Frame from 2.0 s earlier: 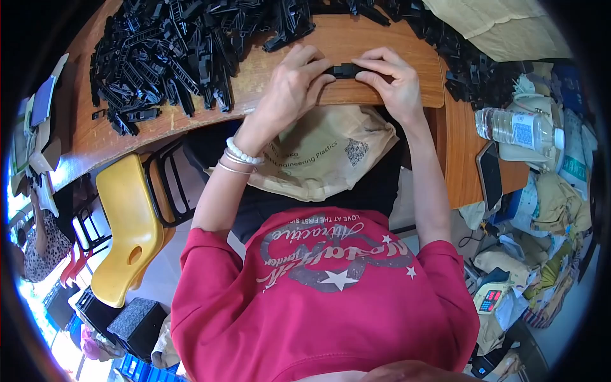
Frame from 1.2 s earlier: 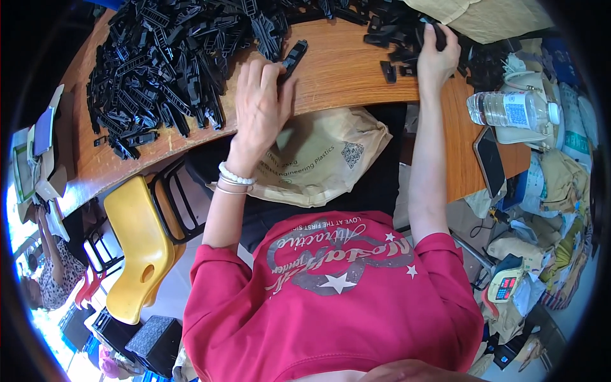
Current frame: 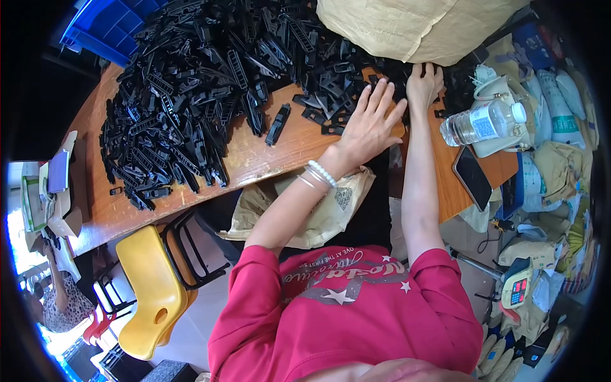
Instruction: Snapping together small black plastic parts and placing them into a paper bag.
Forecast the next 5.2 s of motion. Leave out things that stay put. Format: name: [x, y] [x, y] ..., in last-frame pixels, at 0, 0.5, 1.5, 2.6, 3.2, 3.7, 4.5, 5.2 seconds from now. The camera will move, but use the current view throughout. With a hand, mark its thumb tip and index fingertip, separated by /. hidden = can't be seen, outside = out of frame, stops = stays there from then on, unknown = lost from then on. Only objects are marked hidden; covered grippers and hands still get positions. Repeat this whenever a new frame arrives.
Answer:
long black plastic part: [278, 124] [278, 124] [278, 124] hidden [295, 147] [282, 148] hidden hidden
small black plastic clip: hidden hidden hidden [308, 137] [308, 124] [309, 146] hidden hidden
long black plastic part: hidden hidden hidden hidden hidden [260, 125] [264, 128] [302, 145]
small black plastic clip: hidden hidden hidden hidden hidden hidden [305, 116] [321, 138]
left hand: [399, 141]/[407, 102] [386, 103]/[381, 66] [386, 112]/[380, 77] [277, 143]/[276, 125] [295, 154]/[295, 134] [280, 152]/[278, 138] [268, 150]/[258, 135] [290, 149]/[290, 129]
right hand: [415, 61]/[426, 59] [386, 58]/[394, 55] [443, 89]/[423, 72] [311, 140]/[311, 127] [313, 134]/[314, 121] [313, 158]/[314, 141] [307, 122]/[309, 117] [322, 147]/[318, 129]

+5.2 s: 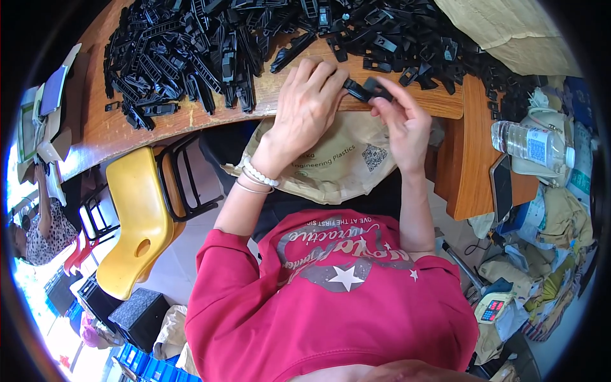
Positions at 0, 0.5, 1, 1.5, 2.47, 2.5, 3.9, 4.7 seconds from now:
small black plastic clip: [377, 89] [364, 90] hidden hidden hidden hidden hidden hidden
long black plastic part: [292, 52] [292, 52] [311, 55] [338, 96] hidden hidden hidden hidden
small black plastic clip: [377, 65] [377, 65] [375, 64] [370, 87] hidden hidden hidden hidden
long black plastic part: hidden hidden hidden hidden [312, 9] [312, 8] [341, 78] hidden
small black plastic clip: hidden hidden hidden hidden [335, 47] [337, 47] [358, 90] hidden
left hand: [337, 90]/[347, 67] [336, 94]/[345, 75] [305, 72]/[305, 61] [320, 100]/[323, 86] [328, 45]/[321, 28] [330, 39]/[324, 23] [334, 86]/[333, 62] [283, 32]/[288, 14]
right hand: [375, 99]/[377, 78] [365, 98]/[366, 83] [376, 73]/[382, 68] [369, 95]/[364, 72] [334, 56]/[339, 47] [336, 58]/[340, 50] [355, 103]/[364, 85] [352, 73]/[355, 61]

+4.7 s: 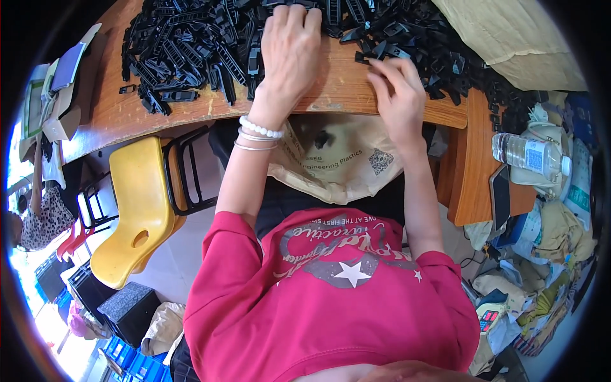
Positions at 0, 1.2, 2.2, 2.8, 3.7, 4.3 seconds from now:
small black plastic clip: [365, 58] [391, 90] hidden hidden hidden hidden
small black plastic clip: hidden [389, 70] [387, 69] [394, 82] hidden hidden
small black plastic clip: hidden hidden hidden [383, 65] [385, 63] [392, 95]
left hand: [311, 35]/[318, 19] [348, 59]/[346, 50] [325, 45]/[324, 34] [340, 98]/[338, 83] [332, 72]/[319, 52] [326, 91]/[331, 81]
right hand: [370, 80]/[374, 69] [393, 96]/[399, 80] [394, 83]/[395, 75] [399, 88]/[395, 71] [384, 79]/[386, 75] [391, 101]/[398, 88]

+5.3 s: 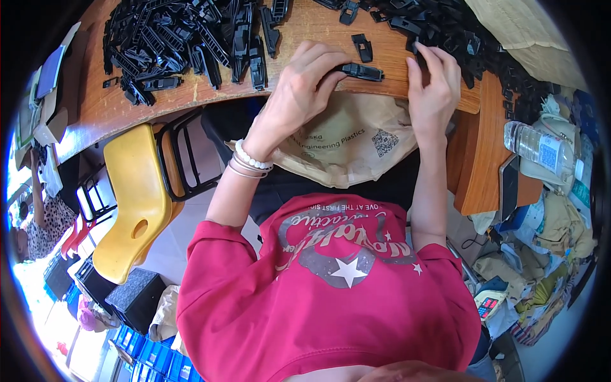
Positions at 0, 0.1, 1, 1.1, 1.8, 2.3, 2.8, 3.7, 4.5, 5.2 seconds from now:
long black plastic part: [358, 71] [356, 71] [346, 65] [345, 64] [333, 144] hidden hidden hidden hidden hidden
small black plastic clip: hidden hidden [393, 55] [390, 56] [356, 139] hidden hidden hidden hidden hidden
printed brown paper bag: [342, 140] [342, 140] [342, 140] [342, 140] [342, 140] [329, 149] [318, 177] [336, 143] stops
left hand: [340, 74]/[348, 59] [339, 73]/[346, 58] [329, 67]/[331, 52] [327, 67]/[330, 52] [326, 175]/[315, 140] [298, 185]/[295, 177] [300, 203]/[297, 181] [198, 45]/[201, 20] [323, 77]/[332, 61] [320, 93]/[300, 64]
right hand: [413, 60]/[416, 49] [403, 56]/[406, 43] [396, 60]/[401, 46] [390, 68]/[396, 52] [356, 138]/[352, 125] [300, 86]/[300, 83] [277, 72]/[276, 69] [289, 109]/[286, 104] [395, 77]/[401, 63] [374, 73]/[374, 58]

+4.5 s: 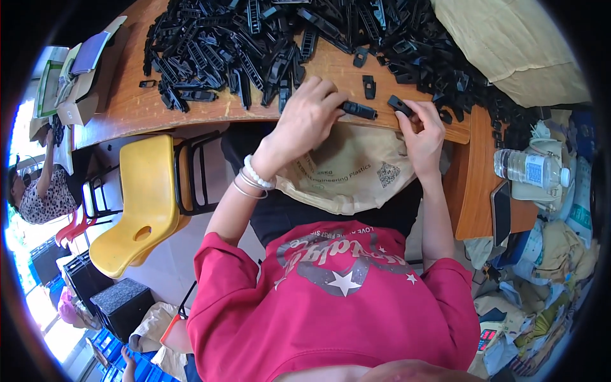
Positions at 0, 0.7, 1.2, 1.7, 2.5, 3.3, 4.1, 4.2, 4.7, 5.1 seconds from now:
long black plastic part: hidden hidden [335, 99] [357, 100] hidden hidden hidden hidden hidden hidden
small black plastic clip: [368, 87] [368, 87] [391, 89] [380, 102] hidden hidden hidden hidden hidden hidden
long black plastic part: hidden hidden [309, 64] [309, 64] [335, 81] [338, 79] [350, 106] [350, 106] [345, 106] hidden
small black plastic clip: hidden hidden hidden hidden hidden [387, 94] [373, 109] [374, 109] [358, 108] hidden
long black plastic part: hidden hidden hidden hidden hidden hidden [292, 73] [292, 73] [292, 73] [316, 75]
left hand: [336, 111]/[345, 98] [332, 124]/[319, 97] [329, 108]/[335, 88] [339, 106]/[341, 92] [329, 94]/[333, 76] [333, 100]/[330, 90] [339, 114]/[340, 101] [340, 114]/[341, 102] [339, 114]/[344, 99] [310, 91]/[308, 85]
right hand: [396, 115]/[402, 103] [378, 110]/[379, 98] [396, 85]/[383, 77] [378, 114]/[381, 95] [396, 84]/[401, 67] [391, 104]/[388, 81] [380, 120]/[380, 103] [381, 120]/[379, 103] [365, 115]/[363, 101] [381, 88]/[387, 83]

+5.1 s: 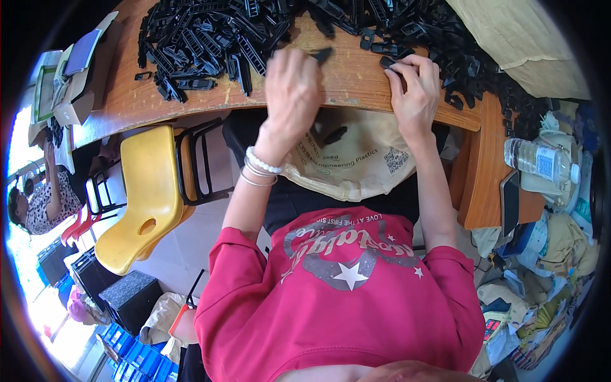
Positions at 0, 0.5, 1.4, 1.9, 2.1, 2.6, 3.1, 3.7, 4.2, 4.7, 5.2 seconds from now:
long black plastic part: [320, 56] [353, 85] hidden hidden hidden hidden hidden hidden hidden hidden hidden
small black plastic clip: [390, 64] [382, 81] hidden hidden hidden hidden hidden hidden hidden hidden hidden
small black plastic clip: hidden hidden [411, 65] [379, 86] [388, 86] [385, 91] [377, 87] hidden hidden hidden hidden
long black plastic part: hidden hidden hidden [279, 59] [279, 59] [279, 59] [279, 59] [279, 59] [314, 66] [331, 80] [337, 83]
small black plastic clip: hidden hidden hidden hidden [408, 69] [408, 69] [408, 69] [408, 69] [400, 73] [398, 76] [362, 84]
left hand: [314, 72]/[312, 67] [337, 90]/[338, 76] [315, 40]/[323, 22] [351, 97]/[344, 78] [345, 92]/[346, 78] [341, 92]/[344, 76] [340, 94]/[342, 78] [314, 84]/[300, 74] [320, 84]/[319, 73] [334, 102]/[337, 88] [322, 84]/[324, 70]
right hand: [389, 70]/[396, 65] [388, 93]/[389, 77] [406, 71]/[415, 61] [385, 93]/[385, 76] [391, 98]/[390, 83] [391, 101]/[388, 86] [380, 96]/[380, 81] [391, 93]/[391, 80] [397, 79]/[402, 58] [397, 86]/[402, 73] [366, 94]/[366, 78]

